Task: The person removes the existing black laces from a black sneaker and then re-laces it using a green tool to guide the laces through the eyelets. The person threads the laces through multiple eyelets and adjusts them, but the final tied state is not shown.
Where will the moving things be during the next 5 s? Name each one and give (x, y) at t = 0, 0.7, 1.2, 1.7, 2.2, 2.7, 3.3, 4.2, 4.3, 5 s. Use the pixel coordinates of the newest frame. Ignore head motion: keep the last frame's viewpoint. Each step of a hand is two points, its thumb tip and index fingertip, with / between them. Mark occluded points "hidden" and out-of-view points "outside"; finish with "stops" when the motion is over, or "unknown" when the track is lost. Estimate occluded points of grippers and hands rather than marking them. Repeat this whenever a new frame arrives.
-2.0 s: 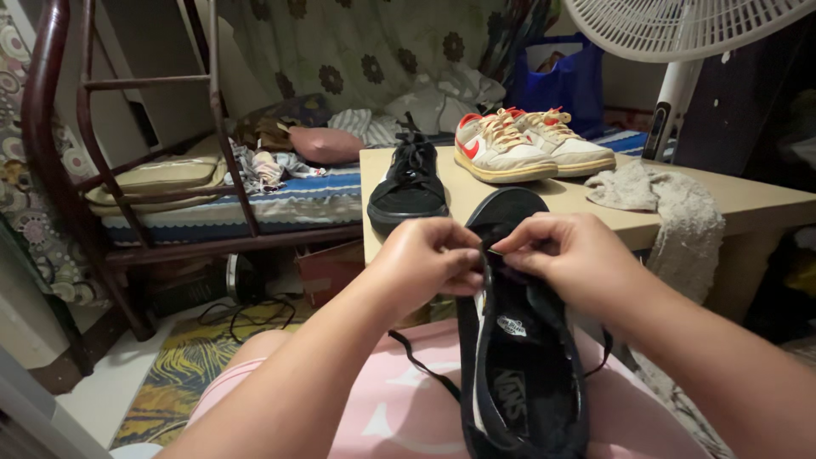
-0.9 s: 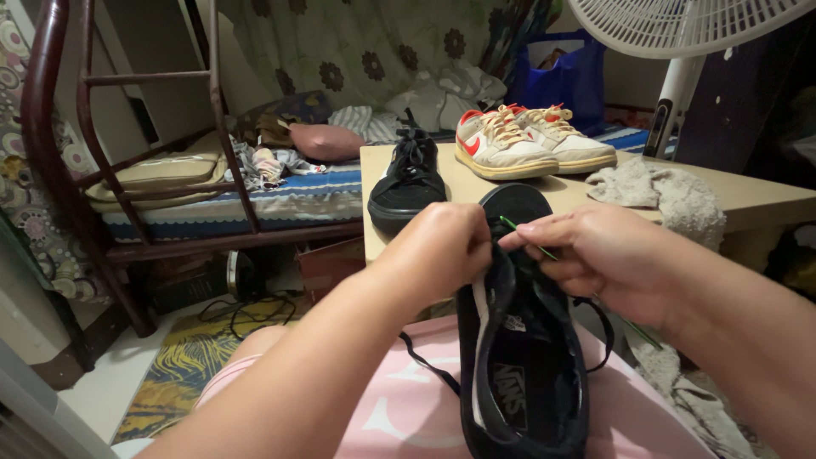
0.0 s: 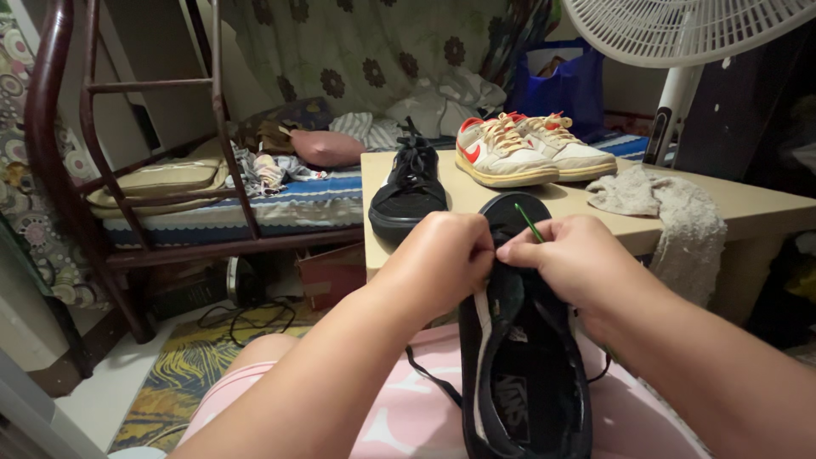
black sneaker with white stripe: (523, 328) (519, 336) (517, 339) (518, 337) (515, 332) (515, 331) (515, 333) (499, 230) (498, 237) (547, 324)
black shoelace: (497, 250) (497, 255) (498, 256) (487, 249) (487, 241) (464, 229) (468, 232) (553, 314) (556, 315) (562, 304)
thin green stick tool: (532, 227) (533, 232) (534, 232) (528, 241) (531, 230) (551, 246) (581, 242) hidden hidden (620, 298)
left hand: (488, 258)/(483, 252) (491, 259)/(484, 247) (487, 260)/(481, 260) (471, 245)/(457, 237) (468, 242)/(467, 238) (417, 190)/(420, 192) (402, 205)/(404, 203) (418, 210)/(428, 191) (414, 191)/(424, 170) (526, 248)/(489, 229)
right hand: (506, 255)/(506, 258) (507, 256)/(510, 259) (507, 257)/(509, 259) (504, 262)/(504, 270) (527, 252)/(512, 253) (522, 271)/(525, 264) (554, 237)/(551, 272) (607, 177)/(606, 206) (630, 177)/(610, 212) (573, 258)/(564, 271)

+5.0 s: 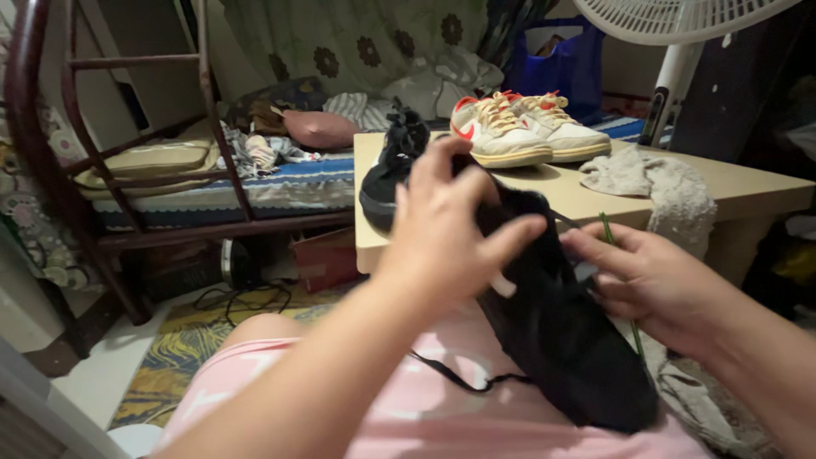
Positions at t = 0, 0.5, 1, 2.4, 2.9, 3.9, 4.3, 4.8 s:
black sneaker with white stripe: (546, 300) (527, 296) (526, 296) (542, 302) (556, 305) (554, 307) (558, 308) (556, 301)
black shoelace: (561, 280) (546, 295) (543, 298) (536, 303) (569, 304) (548, 338) stops
thin green stick tool: (620, 274) (639, 229) (637, 220) (643, 183) (678, 188) (651, 336) (662, 339) (662, 335)
left hand: (527, 222)/(489, 203) (508, 219)/(487, 200) (479, 232)/(447, 207) (368, 96)/(360, 98) (453, 282)/(497, 240) (515, 401)/(505, 381) (524, 435)/(516, 429) (526, 423)/(517, 416)
right hand: (574, 234)/(564, 248) (597, 216)/(583, 248) (593, 220)/(580, 256) (601, 177)/(585, 208) (630, 181)/(611, 211) (625, 338)/(598, 339) (643, 348)/(618, 361) (628, 323)/(646, 393)

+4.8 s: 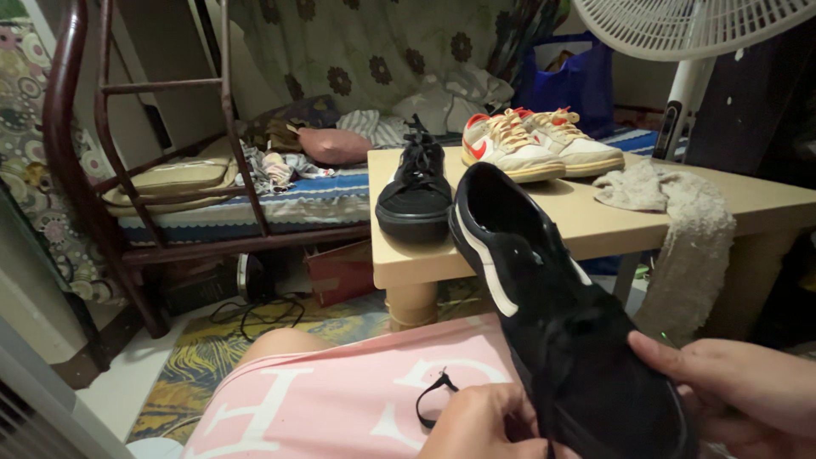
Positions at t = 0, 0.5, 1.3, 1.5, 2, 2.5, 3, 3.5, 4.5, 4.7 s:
black sneaker with white stripe: (567, 316) (534, 254) (528, 283) (528, 283) (521, 291) (525, 288) (522, 287) (525, 290) (528, 285) (529, 284)
black shoelace: (555, 351) (505, 279) (525, 308) (538, 305) (553, 283) (541, 302) (547, 292) (548, 298) (549, 285) (571, 288)
thin green stick tool: (677, 352) (677, 347) (723, 343) (676, 293) (648, 281) (622, 268) (596, 256) (617, 259) (643, 246) (677, 218)
left hand: (540, 441)/(531, 433) (525, 354)/(515, 352) (440, 299)/(470, 353) (419, 279)/(406, 286) (459, 261)/(503, 220) (453, 257)/(490, 214) (451, 257)/(488, 214) (496, 298)/(493, 231) (479, 276)/(462, 270) (497, 266)/(480, 251)
right hand: (642, 339)/(663, 412) (630, 298)/(636, 375) (644, 293)/(639, 317) (607, 279)/(597, 265) (654, 227)/(668, 223) (593, 260)/(605, 258) (560, 286)/(577, 275) (582, 304)/(589, 278) (582, 266)/(592, 278) (624, 237)/(624, 248)

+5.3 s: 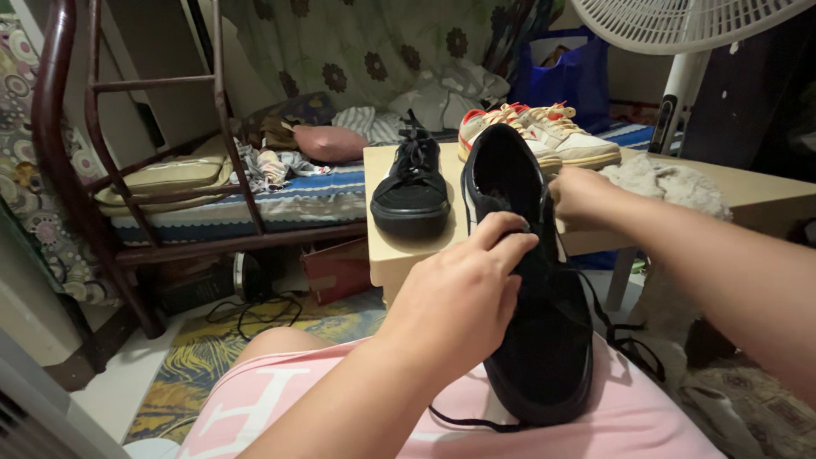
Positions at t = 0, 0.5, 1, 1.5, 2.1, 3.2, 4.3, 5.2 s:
black sneaker with white stripe: (533, 280) (531, 281) (530, 281) (531, 300) stops
black shoelace: (567, 283) (567, 283) (557, 286) (578, 304) (524, 282) (553, 236) (539, 247) (537, 253)
thin green stick tool: (620, 209) (573, 209) stops
left hand: (512, 288)/(530, 246) (496, 289)/(520, 251) (494, 299)/(514, 255) (567, 268)/(581, 315) (490, 115)/(529, 166) (475, 196)/(466, 244) (527, 255)/(534, 236) (527, 259)/(522, 248)
right hand: (558, 209)/(556, 206) (574, 192)/(559, 179) (567, 278)/(573, 278) (585, 298)/(591, 304) (591, 250)/(575, 257) (586, 252)/(591, 276) (557, 254)/(554, 253) (547, 261)/(541, 253)

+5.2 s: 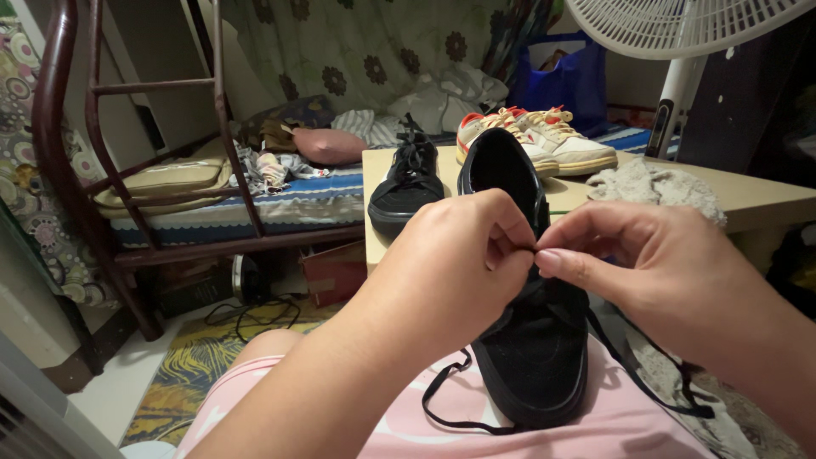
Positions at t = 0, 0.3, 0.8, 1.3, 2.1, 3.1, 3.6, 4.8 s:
black sneaker with white stripe: (529, 300) (529, 300) (529, 300) (529, 300) (529, 300) (514, 289) (502, 288) (502, 308)
black shoelace: (535, 252) (534, 256) (535, 258) (532, 259) (529, 261) (555, 274) (510, 274) (466, 284)
left hand: (526, 259)/(522, 248) (527, 263)/(516, 253) (523, 267)/(520, 257) (527, 267)/(518, 258) (525, 264)/(514, 260) (500, 261)/(462, 262) (445, 277)/(456, 287) (445, 277)/(452, 278)
right hand: (547, 261)/(541, 253) (547, 267)/(544, 258) (547, 267)/(546, 260) (543, 270)/(541, 261) (543, 275)/(542, 267) (567, 264)/(561, 262) (512, 270)/(513, 272) (470, 279)/(481, 268)

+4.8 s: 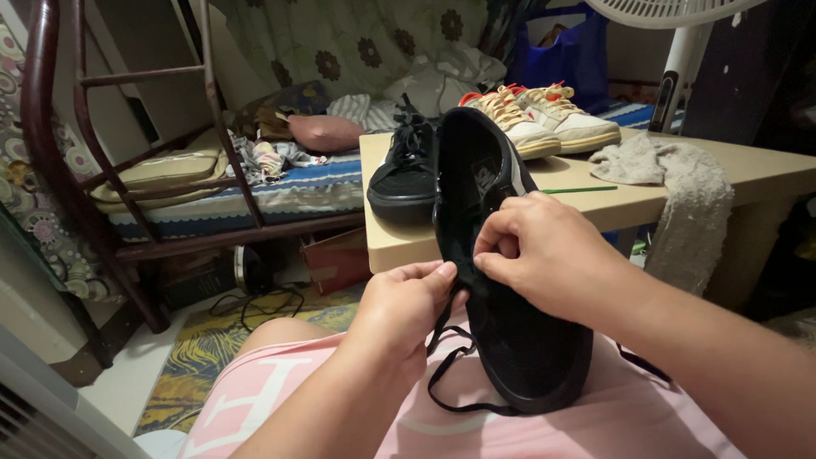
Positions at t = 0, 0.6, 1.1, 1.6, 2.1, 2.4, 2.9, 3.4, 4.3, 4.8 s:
black sneaker with white stripe: (510, 293) (516, 295) (521, 292) (509, 286) (513, 287) (513, 289) (514, 285) (517, 280) stops
black shoelace: (472, 270) (477, 263) (476, 258) (477, 257) (480, 256) (480, 257) (479, 254) (489, 249) stops
left hand: (450, 263)/(457, 265) (473, 258)/(477, 263) (475, 261)/(475, 265) (473, 257)/(480, 262) (474, 254)/(479, 262) (476, 256)/(481, 264) (468, 256)/(471, 257) (481, 250)/(472, 255) (486, 251)/(474, 254) (486, 250)/(480, 251)
right hand: (476, 265)/(486, 253) (482, 262)/(482, 251) (484, 256)/(492, 249) (483, 256)/(486, 250) (481, 253)/(488, 251) (483, 255)/(486, 246) (489, 249)/(490, 244) (500, 245)/(501, 239) (504, 247)/(507, 240) (505, 245)/(508, 239)

